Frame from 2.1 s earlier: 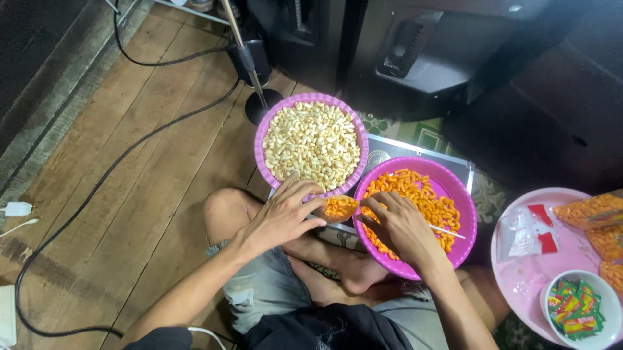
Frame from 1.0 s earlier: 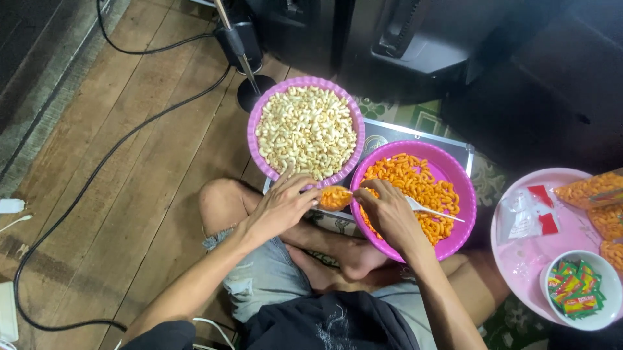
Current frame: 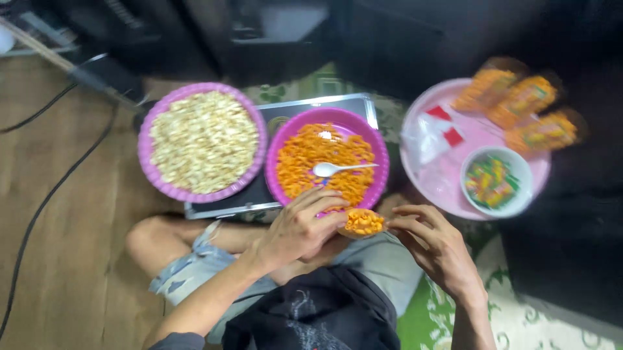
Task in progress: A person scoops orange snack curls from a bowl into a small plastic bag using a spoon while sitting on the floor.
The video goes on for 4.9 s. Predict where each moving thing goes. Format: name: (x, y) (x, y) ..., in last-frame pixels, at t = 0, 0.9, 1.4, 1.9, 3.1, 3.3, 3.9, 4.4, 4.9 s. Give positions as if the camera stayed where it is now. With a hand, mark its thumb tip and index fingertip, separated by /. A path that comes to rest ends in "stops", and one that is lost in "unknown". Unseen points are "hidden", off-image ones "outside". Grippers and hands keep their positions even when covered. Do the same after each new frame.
small clear bag of orange snack curls: (363, 223) (438, 246) (438, 245) (442, 249) (442, 248) (429, 245) (439, 247) (433, 246) (429, 245)
left hand: (343, 221)/(345, 217) (418, 242)/(423, 237) (420, 233)/(429, 235) (410, 231)/(434, 236) (410, 232)/(427, 238) (395, 227)/(416, 233) (413, 231)/(424, 236) (398, 231)/(416, 235) (398, 230)/(413, 236)
right hand: (396, 235)/(386, 225) (455, 273)/(450, 263) (457, 273)/(455, 260) (464, 284)/(464, 267) (462, 286)/(464, 268) (447, 270)/(448, 259) (460, 277)/(461, 263) (454, 274)/(454, 261) (447, 272)/(447, 261)

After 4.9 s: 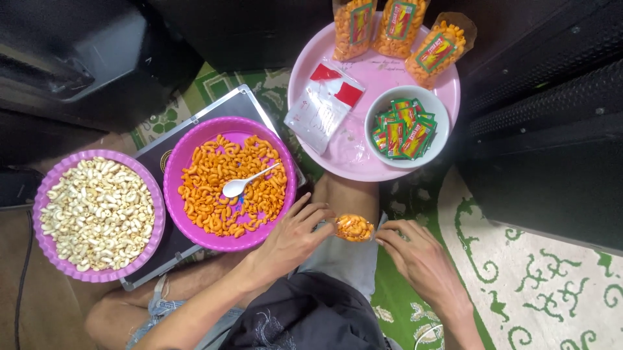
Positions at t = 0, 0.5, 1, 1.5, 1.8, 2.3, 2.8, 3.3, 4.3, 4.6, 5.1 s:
small clear bag of orange snack curls: (352, 228) (362, 215) (371, 177) (368, 156) (365, 142) (358, 142) (346, 151) (344, 154) (341, 161) (344, 158) (343, 155)
left hand: (316, 226)/(330, 228) (352, 220)/(346, 224) (356, 184)/(358, 188) (349, 162)/(353, 166) (348, 149)/(350, 153) (340, 141)/(343, 144) (324, 149)/(328, 150) (330, 169)/(331, 132) (338, 177)/(340, 143) (341, 169)/(339, 131) (342, 174)/(338, 128)
right hand: (380, 248)/(377, 236) (405, 219)/(397, 212) (415, 147)/(424, 134) (417, 143)/(432, 126) (424, 140)/(436, 125) (354, 168)/(359, 133) (354, 171)/(356, 133) (345, 170)/(353, 136) (349, 178)/(353, 148) (353, 175)/(359, 146) (349, 175)/(365, 139)

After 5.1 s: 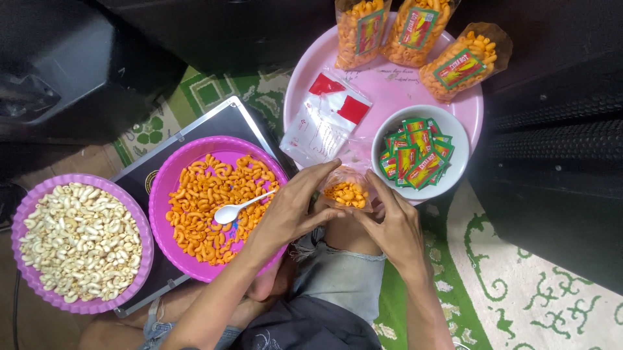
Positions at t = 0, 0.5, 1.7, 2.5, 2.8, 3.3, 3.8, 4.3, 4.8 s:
green, red and yellow paper label: (424, 170) (424, 171) (352, 246) (307, 268) (314, 256) (300, 263) (304, 262) (374, 209) (345, 204)
left hand: (344, 215)/(339, 164) (376, 187)/(379, 165) (355, 234)/(354, 229) (300, 253)/(304, 255) (303, 262)/(304, 261) (294, 290)/(286, 289) (297, 280)/(288, 278) (325, 215)/(324, 202) (331, 203)/(329, 198)
right hand: (351, 209)/(370, 169) (425, 180)/(444, 162) (370, 240)/(371, 237) (315, 253)/(318, 255) (322, 242)/(323, 247) (303, 247)/(308, 252) (310, 260)/(310, 256) (391, 212)/(392, 211) (357, 211)/(354, 206)

